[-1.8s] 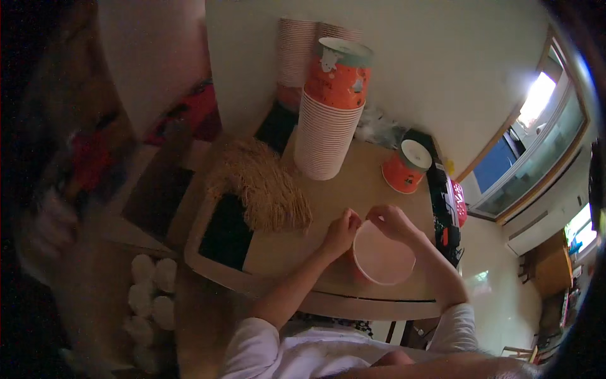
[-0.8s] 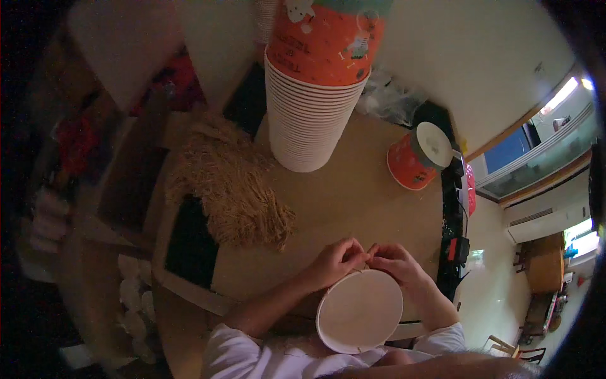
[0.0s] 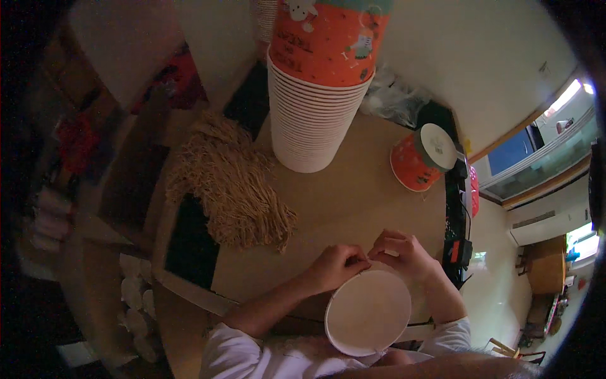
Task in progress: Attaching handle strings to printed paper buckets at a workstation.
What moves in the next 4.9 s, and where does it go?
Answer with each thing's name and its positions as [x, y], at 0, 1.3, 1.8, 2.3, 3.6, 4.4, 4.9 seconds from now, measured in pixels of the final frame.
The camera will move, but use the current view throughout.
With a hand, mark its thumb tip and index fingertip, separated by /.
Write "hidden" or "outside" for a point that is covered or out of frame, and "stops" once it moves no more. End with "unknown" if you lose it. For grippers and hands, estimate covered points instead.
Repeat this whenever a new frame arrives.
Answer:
tan twine handle string: [368, 262] [356, 264] [359, 261] [361, 268] [355, 277] stops
left hand: [367, 266]/[363, 264] [347, 271]/[342, 267] [344, 259]/[353, 256] [350, 248]/[354, 250] [348, 255]/[348, 248] [350, 253]/[351, 247] [345, 249]/[344, 246]
right hand: [375, 260]/[372, 254] [363, 251]/[360, 248] [364, 248]/[360, 246] [370, 257]/[369, 254] [362, 252]/[362, 248] stops

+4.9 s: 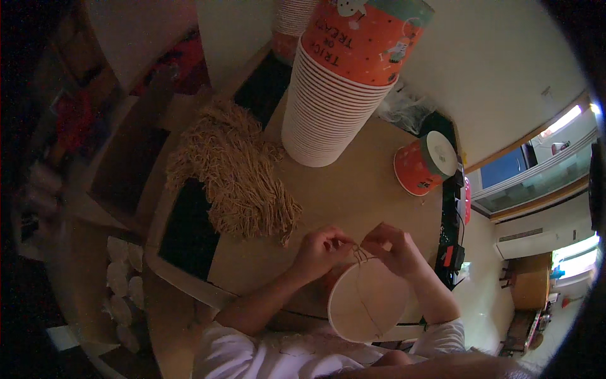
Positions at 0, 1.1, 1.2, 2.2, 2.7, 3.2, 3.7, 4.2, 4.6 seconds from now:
left hand: [349, 245]/[348, 242] [353, 252]/[350, 240] [352, 252]/[350, 240] [348, 252]/[348, 248] [352, 253]/[352, 251] [352, 252]/[351, 250] [356, 257]/[354, 256] [356, 255]/[354, 250] [355, 254]/[353, 248]
right hand: [368, 247]/[367, 243] [362, 248]/[360, 247] [362, 248]/[361, 247] [360, 257]/[359, 253] [364, 257]/[365, 254] stops

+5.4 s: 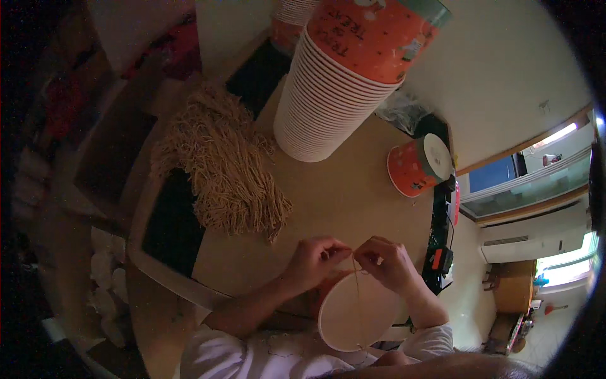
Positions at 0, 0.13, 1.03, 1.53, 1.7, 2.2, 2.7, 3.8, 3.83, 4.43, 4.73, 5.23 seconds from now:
orange printed paper bucket: [355, 308] [355, 308] [356, 308] [355, 308] [354, 307] [355, 305] [363, 292] [361, 276] [361, 276] [367, 281] stops
tan twine handle string: [357, 281] [357, 281] [356, 279] [359, 278] [361, 276] [356, 273] [364, 267] [364, 254] [364, 255] [374, 247] [370, 246] [363, 248]
left hand: [347, 255]/[345, 249] [349, 258]/[349, 246] [348, 257]/[346, 250] [340, 247]/[336, 245] [352, 256]/[349, 258] [355, 258]/[354, 258] [368, 241]/[365, 243] [369, 228]/[363, 225] [369, 229]/[363, 226] [342, 252]/[338, 247] [369, 241]/[367, 234] [366, 237]/[363, 232]
right hand: [362, 258]/[360, 255] [361, 260]/[360, 255] [361, 256]/[360, 254] [366, 255]/[365, 255] [366, 255]/[365, 252] [366, 243]/[357, 239] [373, 242]/[369, 237] [378, 227]/[377, 223] [377, 228]/[377, 225] [381, 240]/[379, 239] [381, 241]/[376, 241] [375, 241]/[377, 237]

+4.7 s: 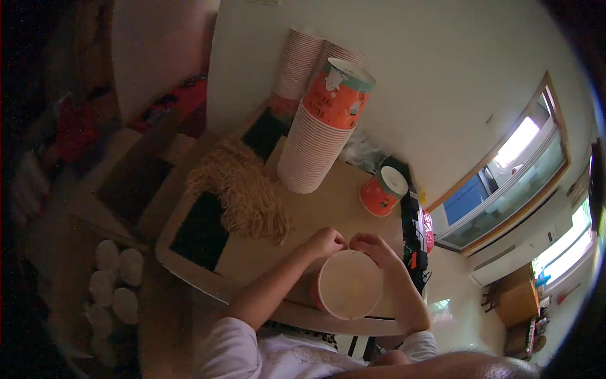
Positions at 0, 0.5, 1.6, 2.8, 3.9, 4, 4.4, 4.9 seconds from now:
orange printed paper bucket: [348, 284] [349, 286] [342, 295] [340, 280] [361, 269] [362, 273] [340, 262] [358, 263]
tan twine handle string: [347, 252] [343, 257] [343, 265] [305, 273] hidden hidden hidden hidden
left hand: [346, 248]/[344, 244] [344, 248]/[341, 246] [338, 253]/[337, 253] [308, 241]/[310, 238] [345, 275]/[355, 263] [340, 266]/[346, 254] [306, 240]/[305, 238] [326, 258]/[328, 248]
right hand: [355, 244]/[352, 247] [351, 248]/[353, 245] [344, 257]/[347, 253] [375, 267]/[376, 262] [378, 259]/[378, 254] [382, 255]/[383, 251] [394, 270]/[400, 264] [395, 256]/[396, 245]

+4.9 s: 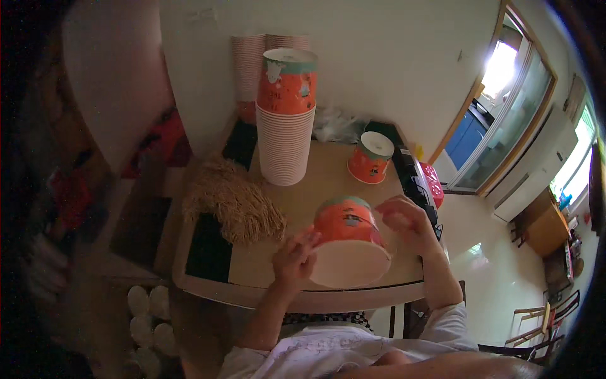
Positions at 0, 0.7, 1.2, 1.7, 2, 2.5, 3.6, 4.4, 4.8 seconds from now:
orange printed paper bucket: [348, 242] [357, 252] [363, 254] [411, 162] [401, 139] [396, 130] [377, 149] [369, 160] [371, 161]
left hand: [315, 245]/[313, 236] [340, 276]/[350, 265] [335, 271]/[339, 252] [325, 233]/[321, 220] [329, 230]/[329, 223] [349, 194]/[349, 190] [370, 203]/[369, 197] [365, 208]/[367, 199] [367, 208]/[368, 199]
right hand: [383, 225]/[380, 213] [380, 225]/[382, 220] [392, 240]/[385, 227] [438, 164]/[439, 157] [423, 143]/[422, 136] [421, 132]/[420, 126] [404, 149]/[401, 143] [394, 159]/[391, 155] [390, 160]/[387, 155]

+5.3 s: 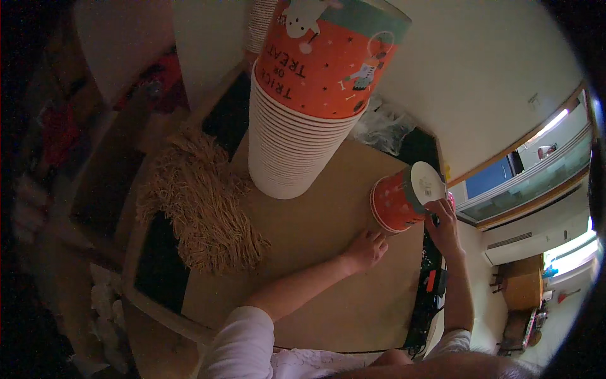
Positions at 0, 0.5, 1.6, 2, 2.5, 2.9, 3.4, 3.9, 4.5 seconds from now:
left hand: [378, 254]/[383, 244] [364, 221]/[362, 215] [377, 257]/[379, 252] [341, 332]/[340, 327] [299, 364]/[298, 362] [275, 368]/[272, 371] [376, 273]/[383, 263] [372, 241]/[378, 232] [416, 212]/[423, 203]
right hand: [430, 216]/[430, 209] [433, 221]/[432, 215] [433, 221]/[429, 213] [402, 244]/[402, 240] [395, 246]/[396, 245] [405, 228]/[407, 228] [407, 221]/[408, 220] [406, 219]/[407, 220] [390, 236]/[398, 225]

